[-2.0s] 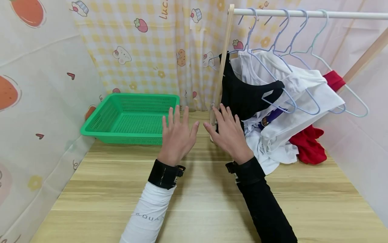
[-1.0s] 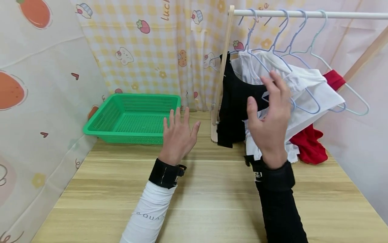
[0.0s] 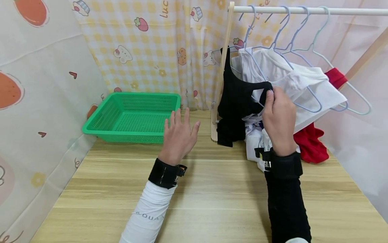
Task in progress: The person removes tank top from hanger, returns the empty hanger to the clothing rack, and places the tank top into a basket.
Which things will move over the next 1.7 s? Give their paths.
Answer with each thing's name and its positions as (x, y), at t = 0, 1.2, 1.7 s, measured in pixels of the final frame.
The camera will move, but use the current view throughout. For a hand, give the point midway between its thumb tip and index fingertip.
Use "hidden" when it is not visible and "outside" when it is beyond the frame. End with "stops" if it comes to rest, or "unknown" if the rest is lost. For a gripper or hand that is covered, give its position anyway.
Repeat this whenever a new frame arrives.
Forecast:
black tank top: (239, 101) (262, 105) hidden
blue wire hanger: (247, 52) (292, 54) hidden
left hand: (190, 115) (187, 112) (178, 100)
right hand: (269, 92) (348, 100) unknown

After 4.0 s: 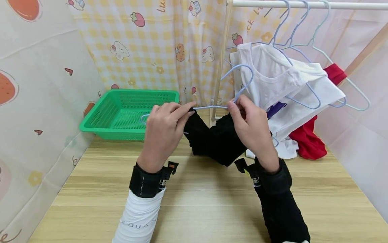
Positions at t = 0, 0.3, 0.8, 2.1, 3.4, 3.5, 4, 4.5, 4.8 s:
black tank top: (215, 140) (212, 134) (212, 133) (213, 144) stops
blue wire hanger: (232, 106) (244, 103) (251, 96) (312, 83) (261, 50) (256, 45) (240, 34) (238, 43) (237, 45)
left hand: (191, 107) (172, 99) (159, 98) (187, 110) (188, 111) stops
right hand: (231, 107) (243, 102) (256, 94) (327, 80) (264, 48) (260, 40) (242, 28) (241, 39) (239, 41)

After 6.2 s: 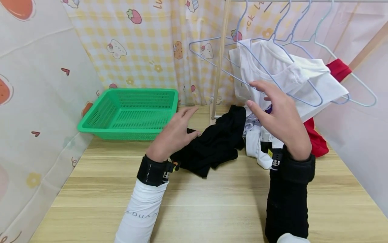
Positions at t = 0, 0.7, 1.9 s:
black tank top: (213, 144) (223, 144) (216, 164)
left hand: (198, 120) (224, 142) (219, 158)

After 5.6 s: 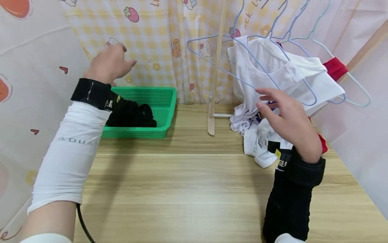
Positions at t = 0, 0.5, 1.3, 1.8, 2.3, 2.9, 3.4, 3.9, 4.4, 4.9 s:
plain white tank top: (259, 76) (259, 76) (259, 76) (259, 76) (257, 80) (263, 78) (275, 92) (273, 113) (272, 135) (242, 125)
blue wire hanger: (270, 38) (270, 38) (270, 38) (270, 38) (267, 38) (286, 31) (294, 44) (290, 74) (286, 103) (238, 88)
left hand: (127, 54) (158, 47) (185, 91) unknown
right hand: (255, 96) (256, 92) (258, 87) (304, 68) (295, 70) (311, 68) (338, 80) unknown

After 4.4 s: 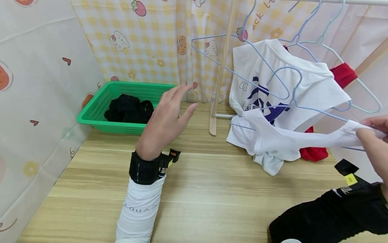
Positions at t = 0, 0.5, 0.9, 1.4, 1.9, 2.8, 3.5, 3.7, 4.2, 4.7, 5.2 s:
plain white tank top: (279, 138) (251, 127) (239, 125) (220, 129) (215, 135) (222, 135) (222, 132) (219, 134) (211, 145) (210, 147) (209, 150)
blue wire hanger: (293, 107) (246, 89) (235, 80) (220, 79) (234, 95) (246, 97) (277, 88) (275, 89) (279, 84) (331, 85) (374, 92)
left hand: (193, 95) (202, 97) (186, 87) (170, 81) (191, 92) (193, 94) (165, 83) (173, 86) (193, 96) (194, 103) (194, 108)
right hand: (362, 125) (312, 106) (292, 99) (274, 100) (246, 95) (247, 95) (280, 86) (279, 87) (284, 84) (344, 82) (387, 85)

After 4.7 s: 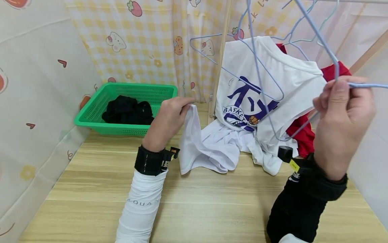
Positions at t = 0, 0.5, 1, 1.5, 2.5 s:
blue wire hanger: (324, 84) (367, 91) (318, 86) (291, 81) hidden
right hand: (337, 81) (380, 83) (329, 80) (298, 80) unknown

